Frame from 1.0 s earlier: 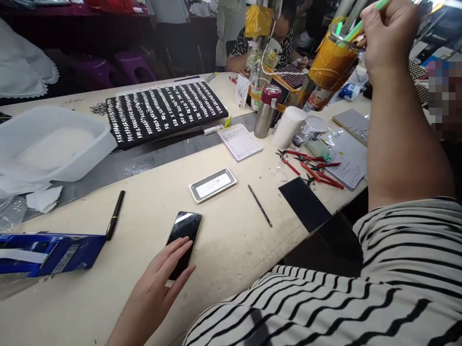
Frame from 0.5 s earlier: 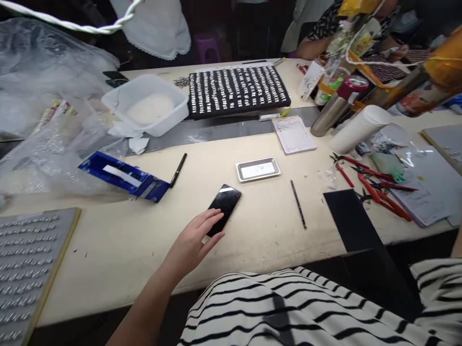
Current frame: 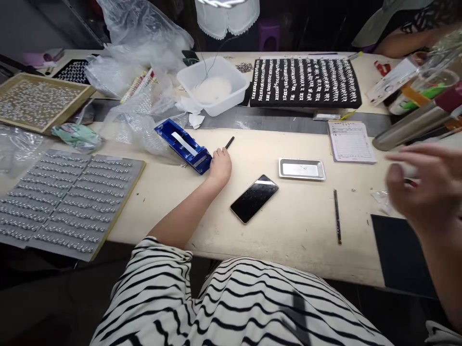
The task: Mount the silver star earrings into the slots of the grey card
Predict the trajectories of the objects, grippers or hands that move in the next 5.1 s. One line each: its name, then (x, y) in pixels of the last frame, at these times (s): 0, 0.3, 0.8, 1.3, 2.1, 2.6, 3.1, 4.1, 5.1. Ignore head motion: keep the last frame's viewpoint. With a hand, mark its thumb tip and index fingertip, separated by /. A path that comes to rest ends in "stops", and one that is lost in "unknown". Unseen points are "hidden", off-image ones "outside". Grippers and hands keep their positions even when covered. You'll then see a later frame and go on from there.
black pen: (227, 146) (282, 156) (414, 131) (379, 128) (368, 130) (369, 130) (373, 131) (369, 130) (369, 131)
grey slotted card: hidden hidden hidden hidden hidden (243, 38) (243, 38) (246, 149) (256, 151)
left hand: (229, 157)/(229, 149) (265, 171)/(270, 162) (258, 183)/(258, 184) (240, 177)/(240, 175) (236, 178)/(235, 175) (236, 178)/(235, 175) unknown
right hand: (374, 172)/(373, 162) (295, 192)/(292, 171) (402, 115)/(393, 120) (359, 121)/(361, 129) (355, 126)/(356, 131) stops

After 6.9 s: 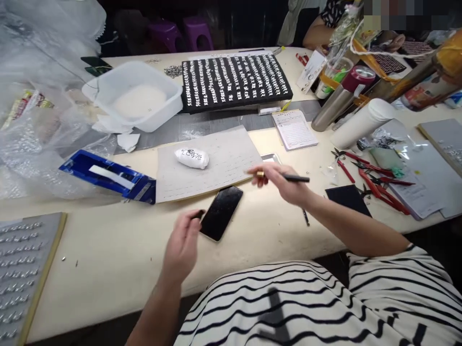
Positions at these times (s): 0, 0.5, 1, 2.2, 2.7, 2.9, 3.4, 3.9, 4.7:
black pen: (283, 177) (292, 201) (276, 211) (329, 149) stops
black smartphone: (221, 212) (221, 212) (221, 212) (184, 223) (132, 232) (130, 239) stops
grey slotted card: (207, 163) (207, 163) (207, 163) (217, 157) (247, 217) (259, 232) (242, 226) stops
small white plastic bag: (192, 158) (192, 158) (192, 158) (192, 158) (192, 158) (192, 158) (240, 213) (252, 228) (252, 228)
left hand: (196, 216)/(200, 212) (238, 224)/(243, 216) (251, 232)/(250, 214) (189, 235)/(169, 216) (150, 237)/(119, 228) (209, 249)/(184, 220) (227, 248)/(237, 231) (246, 256)/(254, 237) (248, 243)/(242, 252)
right hand: (264, 162)/(253, 167) (257, 204)/(265, 214) (257, 210)/(241, 208) (250, 155)/(251, 148) (277, 239)/(277, 215) (287, 270)/(286, 249) (288, 282)/(283, 270) (256, 244)/(255, 236) (253, 256)/(254, 250)

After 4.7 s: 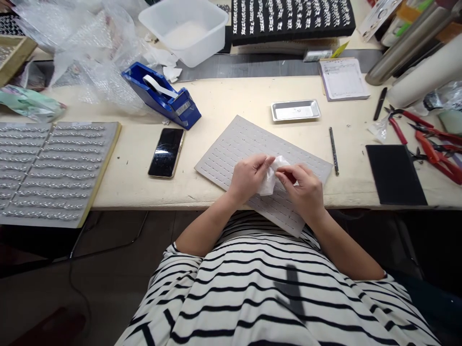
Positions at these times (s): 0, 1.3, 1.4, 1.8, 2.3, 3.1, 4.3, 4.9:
small white plastic bag: (272, 176) (271, 175) (271, 175) (274, 174) (276, 171) (274, 170) (275, 170) (271, 161)
pile of silver star earrings: hidden hidden hidden hidden (282, 173) (275, 172) (277, 172) (270, 166)
left hand: (276, 158)/(265, 174) (265, 170)/(270, 164) (262, 168)/(268, 164) (279, 188)/(261, 168) (257, 181)/(258, 168) (255, 178)/(255, 164) (254, 177)/(257, 161) (251, 155)/(250, 150)
right hand: (277, 175)/(278, 173) (284, 161)/(288, 171) (285, 160)/(288, 169) (288, 153)/(293, 163) (296, 155)/(298, 164) (282, 173)/(277, 167) (298, 178)/(297, 170) (292, 154)/(287, 151)

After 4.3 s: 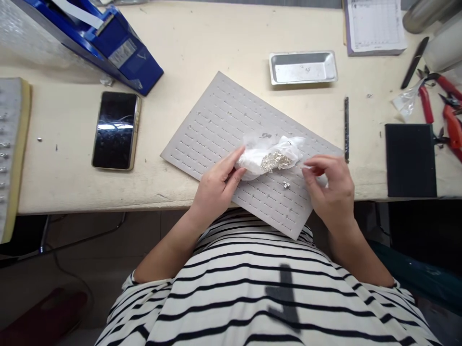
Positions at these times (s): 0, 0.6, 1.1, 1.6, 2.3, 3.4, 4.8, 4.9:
small white plastic bag: (271, 155) (266, 144) (273, 112) (270, 110) (267, 103) (273, 100) outside outside
pile of silver star earrings: (275, 161) (267, 155) (262, 155) (260, 152) (281, 144) stops
left hand: (245, 170)/(248, 147) (240, 139)/(239, 129) (239, 109)/(249, 111) (249, 94)/(259, 100) (235, 81)/(241, 88) (257, 101)/(275, 100) outside (221, 17)/outside
right hand: (303, 171)/(302, 160) (299, 138)/(292, 134) (310, 133)/(302, 130) (304, 129)/(294, 128) (302, 122)/(291, 119) (301, 128)/(294, 124) (320, 137)/(313, 124) (319, 157)/(314, 144)

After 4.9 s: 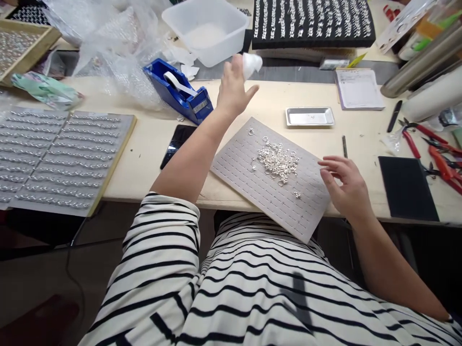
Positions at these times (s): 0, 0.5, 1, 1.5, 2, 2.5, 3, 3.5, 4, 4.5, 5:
grey slotted card: (275, 177) (280, 176) (298, 174) (313, 178) stops
small white plastic bag: (250, 65) (228, 86) stops
silver star earring: (251, 131) (251, 131) (251, 131) (251, 131) (264, 150) (266, 144) (255, 129) (257, 127) (261, 140) (263, 141) (269, 145)
silver star earring: hidden hidden (283, 144) (283, 144) (270, 140) (252, 132) (253, 139) (250, 142) (252, 142) stops
left hand: (258, 92)/(249, 68) (232, 144)/(233, 142) (243, 173)/(246, 169) (263, 158)/(268, 148) (263, 151)/(261, 151) (267, 146)/(266, 148) (253, 130)/(255, 124) (256, 131)/(257, 128) (267, 142)/(270, 132) (259, 136)/(263, 123) (259, 149)/(260, 146)
right hand: (321, 173)/(317, 164) (326, 205)/(333, 188) (347, 169)/(344, 160) (305, 152)/(298, 146) (278, 149)/(278, 151) (267, 146)/(268, 140) (265, 147)/(263, 145) (260, 148)/(259, 147) (263, 139)/(261, 138) (265, 140)/(265, 141) (267, 144)/(270, 145)

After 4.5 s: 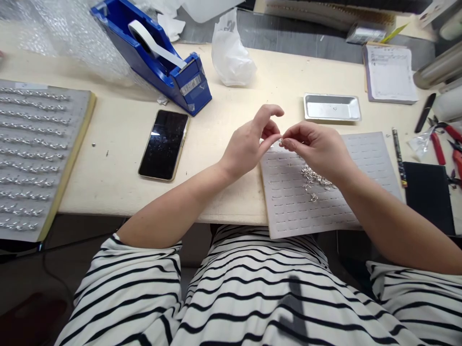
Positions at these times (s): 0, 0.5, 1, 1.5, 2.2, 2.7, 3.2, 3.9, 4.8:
silver star earring: hidden hidden hidden hidden (294, 157) (291, 158) (297, 154) (294, 141) (295, 137)
left hand: (277, 135)/(284, 117) (270, 149)/(272, 144) (269, 151)/(270, 144) (268, 151)/(270, 145) (290, 159)/(295, 148) (286, 163)/(289, 161) (295, 163)/(295, 165) (293, 174)/(292, 167) (291, 173)/(291, 166)
right hand: (283, 140)/(282, 142) (281, 143)/(284, 144) (282, 146)/(284, 143) (308, 135)/(303, 137) (307, 151)/(304, 153) (295, 167)/(293, 165) (304, 163)/(298, 161) (299, 142)/(294, 143) (314, 154)/(308, 154)

